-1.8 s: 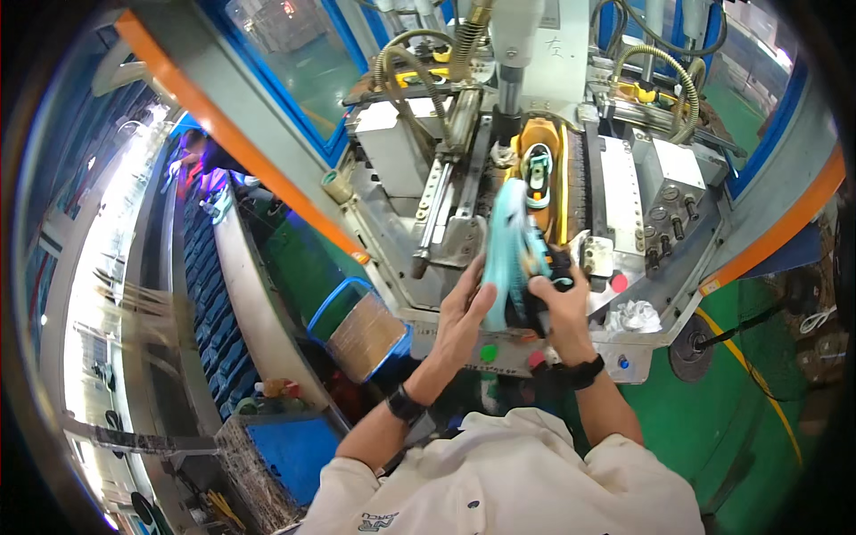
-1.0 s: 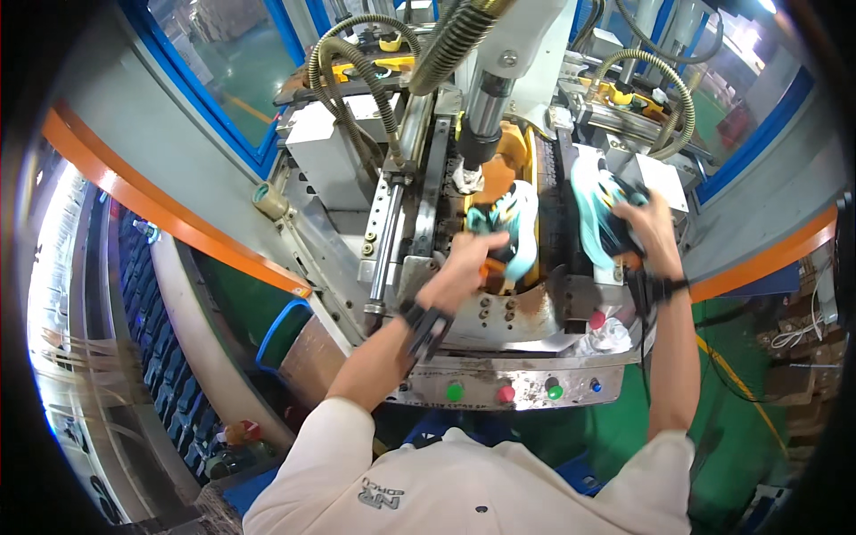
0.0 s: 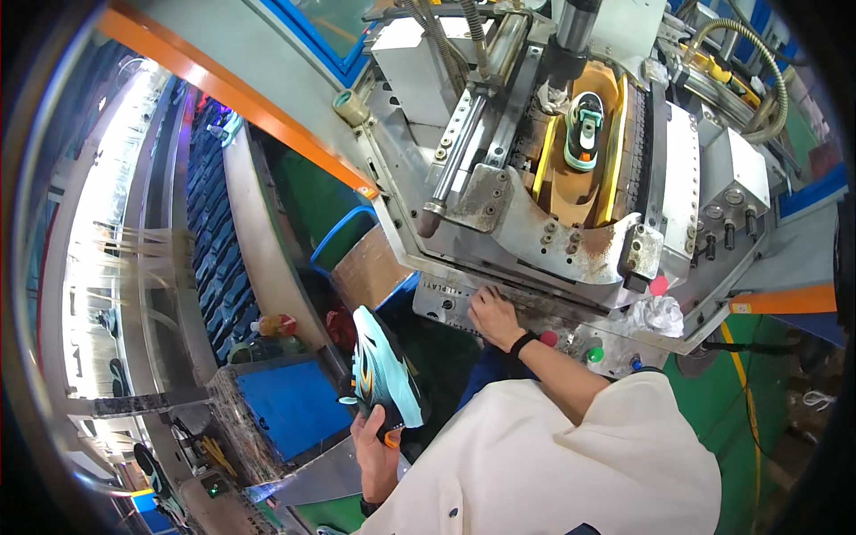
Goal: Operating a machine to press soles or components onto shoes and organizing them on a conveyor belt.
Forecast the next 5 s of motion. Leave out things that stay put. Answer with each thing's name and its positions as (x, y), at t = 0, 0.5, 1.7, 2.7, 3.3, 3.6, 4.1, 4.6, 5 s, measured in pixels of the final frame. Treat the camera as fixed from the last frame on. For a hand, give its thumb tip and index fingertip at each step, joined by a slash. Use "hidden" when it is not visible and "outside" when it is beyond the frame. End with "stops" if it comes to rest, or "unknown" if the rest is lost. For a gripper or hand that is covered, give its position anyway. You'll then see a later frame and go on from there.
black and turquoise sneaker: (381, 374) (382, 371) (376, 501) hidden hidden hidden hidden hidden hidden
black and turquoise sneaker: hidden hidden hidden hidden hidden (607, 147) (607, 147) (602, 145) (508, 257)
black and turquoise sneaker: hidden hidden hidden (150, 448) (185, 482) (284, 412) (663, 266) (718, 239) (615, 151)
left hand: (376, 406)/(377, 397) (373, 401)/(378, 393) (383, 495)/(389, 493) (400, 502)/(403, 514) (257, 491)/(268, 458) (273, 423)/(305, 398) (615, 219)/(586, 188) (607, 155)/(592, 146) (476, 292)/(474, 274)
right hand: (473, 308)/(474, 302) (614, 47)/(642, 20) (263, 136)/(252, 121) (154, 445)/(143, 423) (180, 446)/(143, 448) (331, 392)/(250, 378) (669, 297)/(692, 267) (727, 255)/(745, 237) (618, 136)/(636, 131)

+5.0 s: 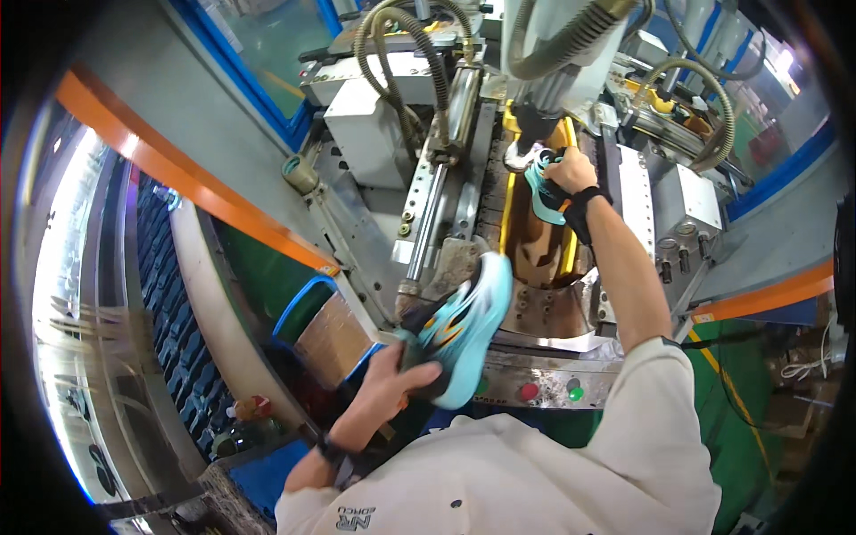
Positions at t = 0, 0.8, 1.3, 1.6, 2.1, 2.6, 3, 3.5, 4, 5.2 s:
black and turquoise sneaker: (459, 330) (398, 507) outside outside outside outside outside stops
black and turquoise sneaker: (550, 185) (537, 200) hidden hidden hidden hidden hidden hidden hidden hidden
black and turquoise sneaker: hidden hidden hidden hidden hidden hidden hidden (675, 372) (598, 221) (359, 453)
black and turquoise sneaker: hidden hidden hidden hidden hidden hidden hidden (436, 506) (672, 345) (552, 200)
left hand: (433, 372)/(426, 351) (411, 515)/(409, 508) outside outside outside outside outside (440, 485)/(411, 438) (595, 238)/(557, 222) (372, 480)/(361, 463)
right hand: (551, 169)/(569, 159) (452, 350)/(448, 347) (246, 410)/(236, 403) unknown

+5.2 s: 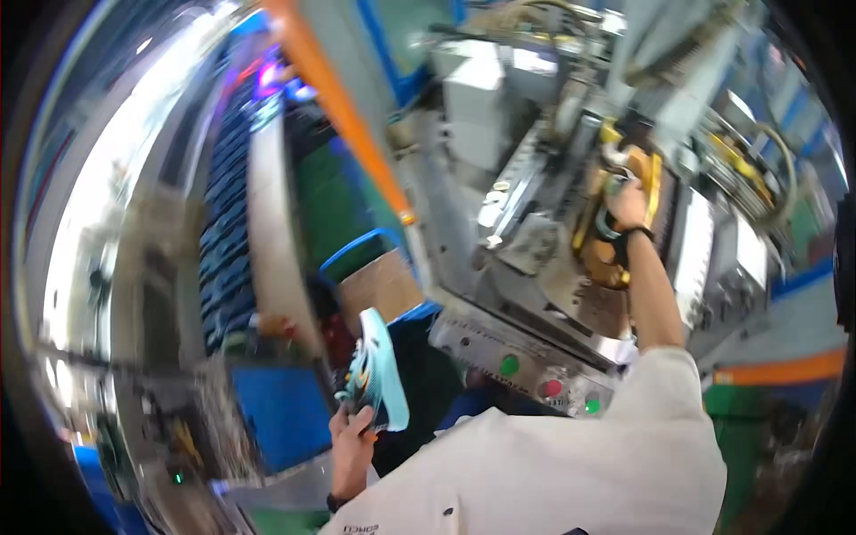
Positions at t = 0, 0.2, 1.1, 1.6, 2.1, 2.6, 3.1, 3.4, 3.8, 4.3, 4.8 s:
black and turquoise sneaker: (373, 374) (386, 422) (316, 515) (309, 517) (278, 525) stops
black and turquoise sneaker: (614, 201) (610, 222) hidden hidden hidden hidden hidden hidden hidden hidden hidden
black and turquoise sneaker: hidden hidden hidden hidden hidden hidden hidden (670, 253) (670, 253) (635, 212) (480, 313)
black and turquoise sneaker: hidden hidden hidden hidden hidden (121, 485) (206, 484) (481, 364) (679, 340) (726, 307) (635, 212)
left hand: (372, 414)/(366, 396) (401, 438)/(398, 427) (331, 509)/(334, 506) (329, 503)/(329, 515) (287, 516)/(290, 525) (284, 503)/(287, 490) (204, 488)/(237, 463) (465, 401)/(448, 342) (639, 262)/(623, 241) (629, 223)/(616, 209) (450, 357)/(450, 330)
right hand: (605, 190)/(621, 186) (526, 292)/(525, 287) (181, 372)/(177, 369) unknown

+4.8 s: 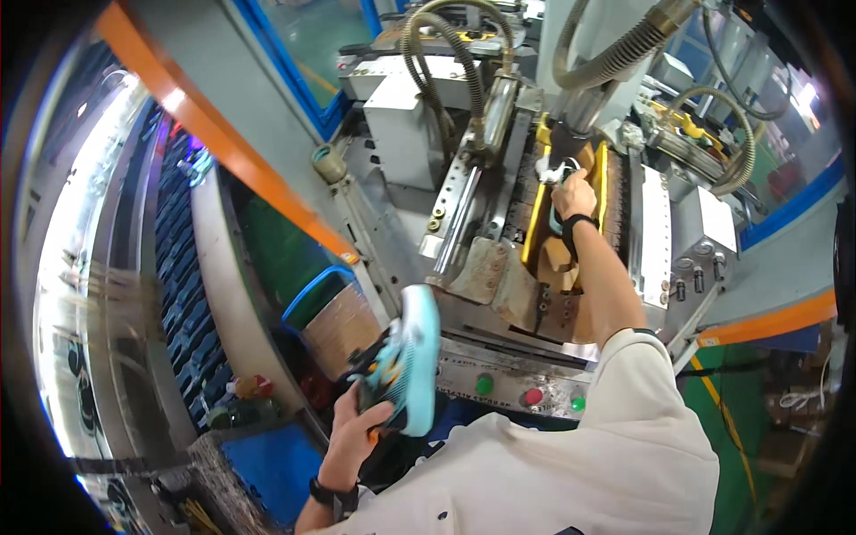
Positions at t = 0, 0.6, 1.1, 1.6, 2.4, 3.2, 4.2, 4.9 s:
black and turquoise sneaker: hidden hidden hidden hidden hidden hidden (577, 192) (357, 411)
black and turquoise sneaker: (400, 364) (380, 498) outside outside hidden hidden hidden hidden
black and turquoise sneaker: hidden hidden hidden hidden (116, 498) (404, 496) (706, 355) (565, 200)
left hand: (393, 404)/(390, 375) (398, 497)/(398, 489) outside outside outside (363, 483)/(413, 465) (584, 215)/(564, 200) (366, 448)/(356, 421)
right hand: (570, 184)/(584, 176) (469, 352)/(467, 350) (279, 381)/(277, 376) (90, 432)/(79, 425) unknown

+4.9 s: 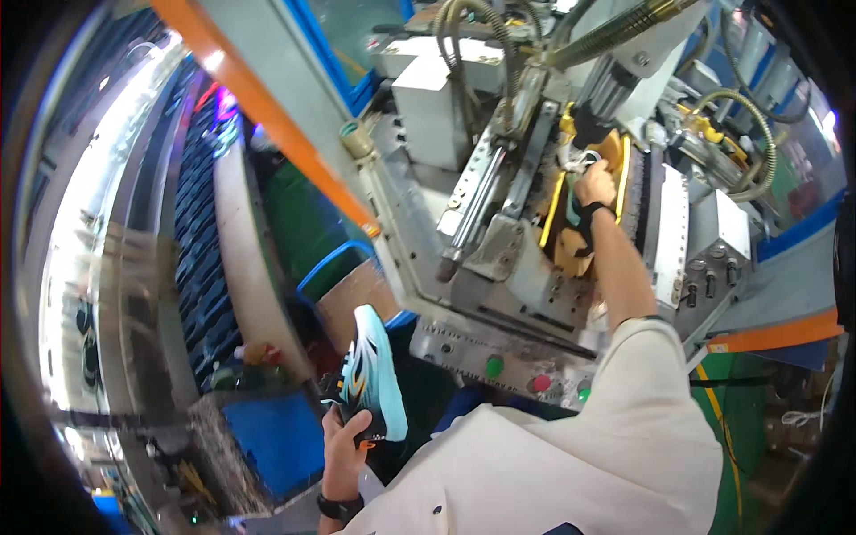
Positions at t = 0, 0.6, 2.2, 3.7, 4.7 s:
black and turquoise sneaker: (365, 377) (391, 468) outside hidden hidden
black and turquoise sneaker: hidden hidden hidden (678, 261) (565, 313)
black and turquoise sneaker: hidden hidden hidden (661, 356) (629, 214)
left hand: (371, 415)/(364, 388) (415, 493)/(398, 478) (353, 532)/outside (639, 336)/(618, 306) (516, 352)/(510, 322)
right hand: (577, 174)/(597, 167) (476, 332)/(475, 329) unknown

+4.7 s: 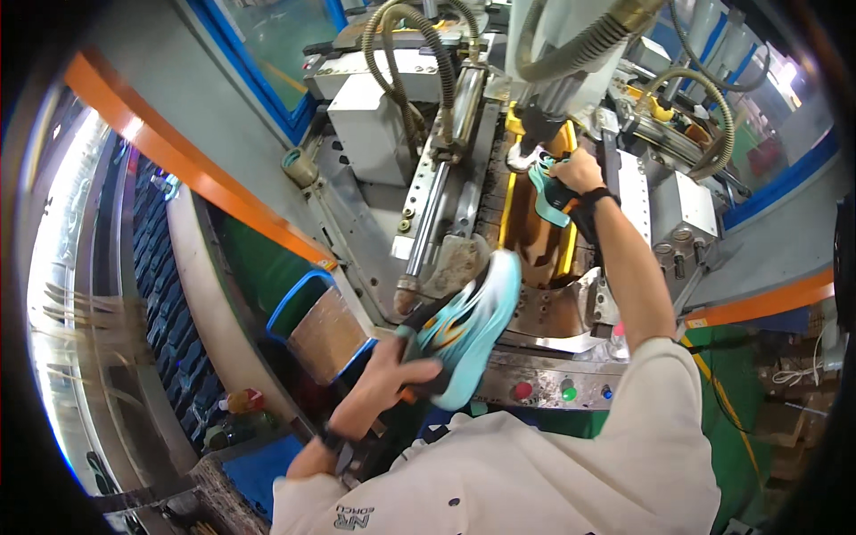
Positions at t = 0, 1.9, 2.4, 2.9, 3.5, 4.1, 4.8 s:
black and turquoise sneaker: (463, 330) outside outside hidden hidden hidden hidden
black and turquoise sneaker: hidden hidden hidden hidden (693, 282) (611, 200) (441, 408)
black and turquoise sneaker: hidden hidden hidden outside (591, 361) (708, 344) (593, 202)
left hand: (438, 366)/(432, 334) outside outside outside/(257, 526) (590, 389)/(566, 340) (613, 219)/(590, 200) (419, 440)/(409, 404)

